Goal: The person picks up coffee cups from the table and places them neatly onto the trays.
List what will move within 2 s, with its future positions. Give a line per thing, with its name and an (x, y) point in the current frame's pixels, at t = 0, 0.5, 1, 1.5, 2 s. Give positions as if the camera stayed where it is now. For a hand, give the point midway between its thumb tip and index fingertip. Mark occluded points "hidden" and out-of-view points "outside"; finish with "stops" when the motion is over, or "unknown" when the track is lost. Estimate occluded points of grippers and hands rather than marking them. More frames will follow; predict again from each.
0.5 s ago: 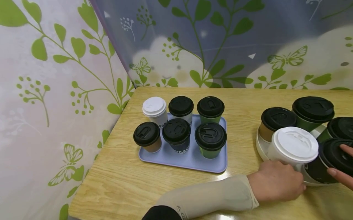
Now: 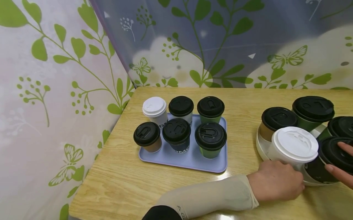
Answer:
left hand: (291, 183) (297, 180) (294, 172) (290, 177) (288, 179)

